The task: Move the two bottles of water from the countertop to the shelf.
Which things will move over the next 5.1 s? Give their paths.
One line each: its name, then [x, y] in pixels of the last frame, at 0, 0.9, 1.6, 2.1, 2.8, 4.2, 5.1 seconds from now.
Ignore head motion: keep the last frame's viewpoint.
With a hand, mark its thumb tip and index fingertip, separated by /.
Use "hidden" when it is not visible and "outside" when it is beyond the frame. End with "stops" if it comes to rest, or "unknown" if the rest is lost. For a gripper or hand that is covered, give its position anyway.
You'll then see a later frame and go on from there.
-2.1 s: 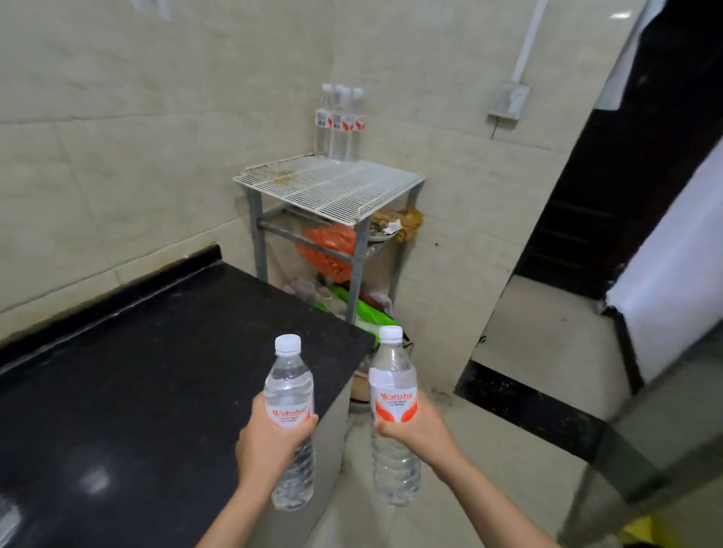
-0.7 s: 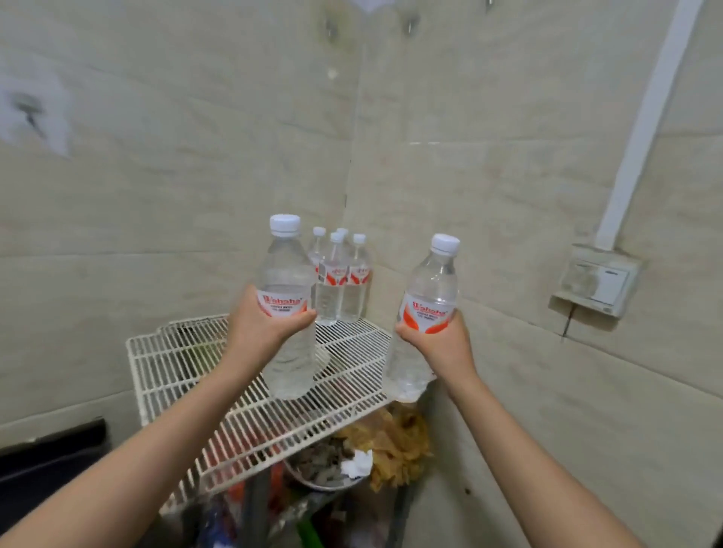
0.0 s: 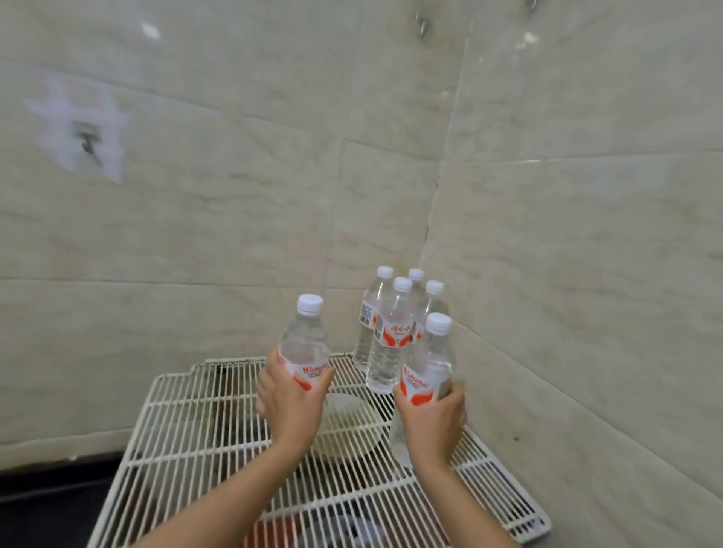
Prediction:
clear water bottle with red label: [304, 371] [317, 375] [381, 362] [403, 365] [402, 363] hidden hidden
clear water bottle with red label: [425, 390] [423, 375] [447, 361] [445, 358] [442, 357] hidden hidden
left hand: [335, 365]/[274, 344] [353, 383]/[326, 356] [417, 363]/[369, 354] [441, 386]/[388, 361] [427, 420]/[378, 377] unknown
right hand: [392, 386]/[441, 384] [402, 394]/[421, 368] [424, 393]/[446, 373] [421, 392]/[441, 372] [421, 392]/[439, 371] unknown

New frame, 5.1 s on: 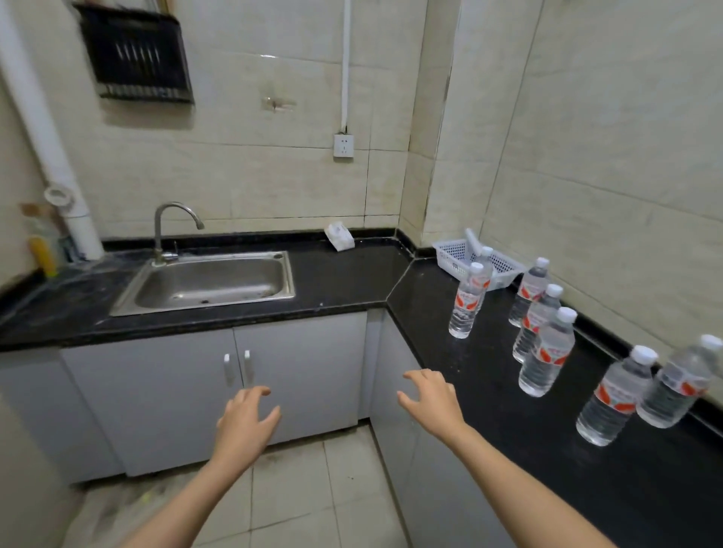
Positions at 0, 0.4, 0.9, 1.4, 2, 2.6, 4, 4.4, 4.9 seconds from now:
clear water bottle with red label: [481, 277] [481, 277] [481, 277] [481, 277] [477, 280] [463, 306] hidden hidden hidden
clear water bottle with red label: [467, 302] [467, 302] [467, 302] [470, 300] [469, 301] [460, 359] hidden hidden hidden
left hand: [276, 406]/[268, 390] [308, 319]/[303, 315] [379, 308]/[378, 306] [416, 284]/[415, 282] [477, 292]/[481, 279] [451, 313]/[479, 322] unknown
right hand: [399, 389]/[404, 370] [401, 329]/[411, 322] [435, 330]/[461, 326] [453, 296]/[489, 288] [453, 296]/[485, 290] [449, 337]/[494, 362] unknown

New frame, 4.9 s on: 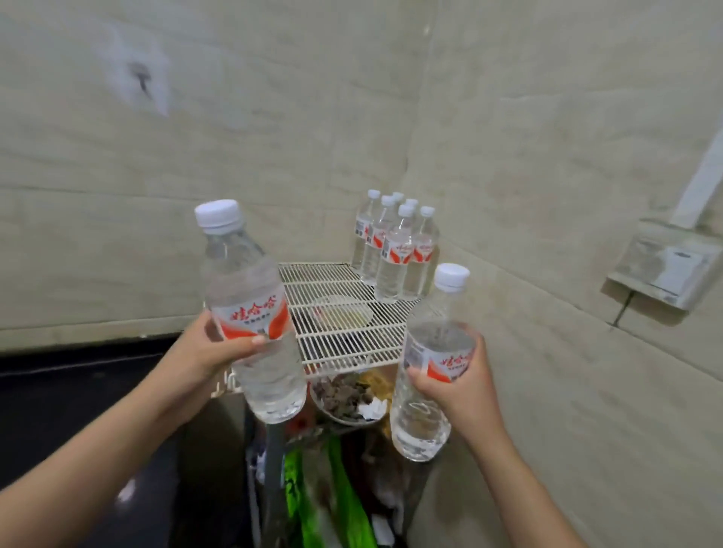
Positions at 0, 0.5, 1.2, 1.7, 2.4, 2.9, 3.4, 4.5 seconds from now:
clear water bottle with red label: [251, 314] [238, 228] [314, 227] [323, 231] stops
clear water bottle with red label: [434, 363] [345, 236] [345, 231] stops
left hand: [269, 365]/[275, 313] [253, 248]/[250, 235] [324, 239]/[317, 222] [333, 242]/[320, 226] [160, 331]/[146, 325] unknown
right hand: [401, 374]/[440, 322] [329, 232]/[352, 220] [334, 234]/[360, 224] [341, 255]/[352, 236] [250, 311]/[242, 299] outside unknown

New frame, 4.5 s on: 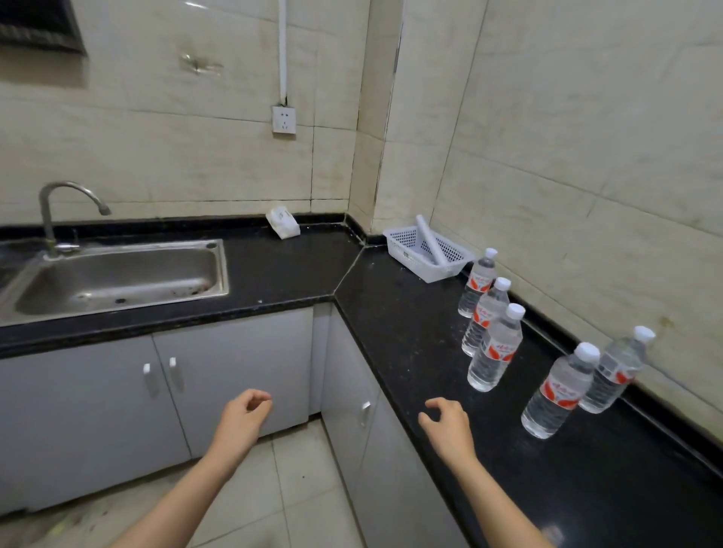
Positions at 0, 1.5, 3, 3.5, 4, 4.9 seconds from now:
clear water bottle with red label: [486, 318] [486, 318] [469, 542] outside hidden hidden
clear water bottle with red label: [496, 348] [497, 350] outside outside hidden hidden
left hand: [269, 404]/[275, 403] [444, 329]/[447, 319] outside outside unknown
right hand: [422, 414]/[425, 403] [474, 351]/[504, 349] outside outside unknown

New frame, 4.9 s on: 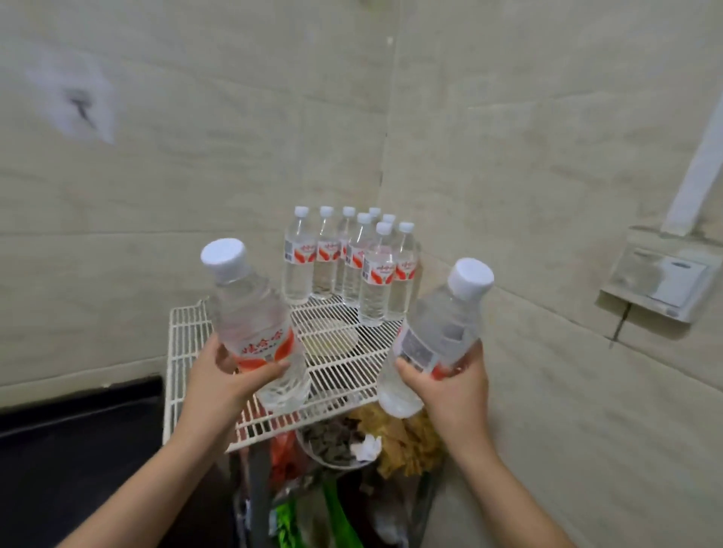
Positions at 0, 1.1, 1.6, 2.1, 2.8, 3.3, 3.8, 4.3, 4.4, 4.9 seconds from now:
clear water bottle with red label: [256, 329] [278, 265] [307, 268] stops
clear water bottle with red label: [434, 339] [332, 264] stops
left hand: [303, 380]/[269, 322] [293, 280]/[276, 258] [321, 277]/[304, 262] [234, 311]/[208, 299] unknown
right hand: [390, 365]/[437, 324] [311, 261]/[348, 263] [331, 296]/[345, 272] [302, 317]/[296, 306] outside unknown

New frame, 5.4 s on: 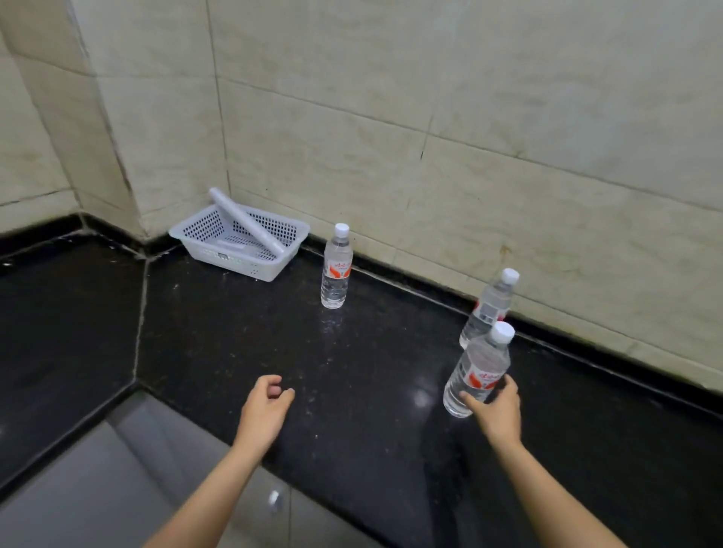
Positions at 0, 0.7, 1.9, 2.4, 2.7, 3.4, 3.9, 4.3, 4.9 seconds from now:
clear water bottle with red label: [337, 267] [337, 267] outside outside outside hidden outside outside outside
clear water bottle with red label: [478, 371] [442, 338] outside hidden hidden hidden outside outside outside
left hand: [291, 392]/[282, 382] [321, 328]/[307, 316] outside outside outside unknown
right hand: [457, 399]/[498, 379] [424, 346]/[447, 323] outside unknown

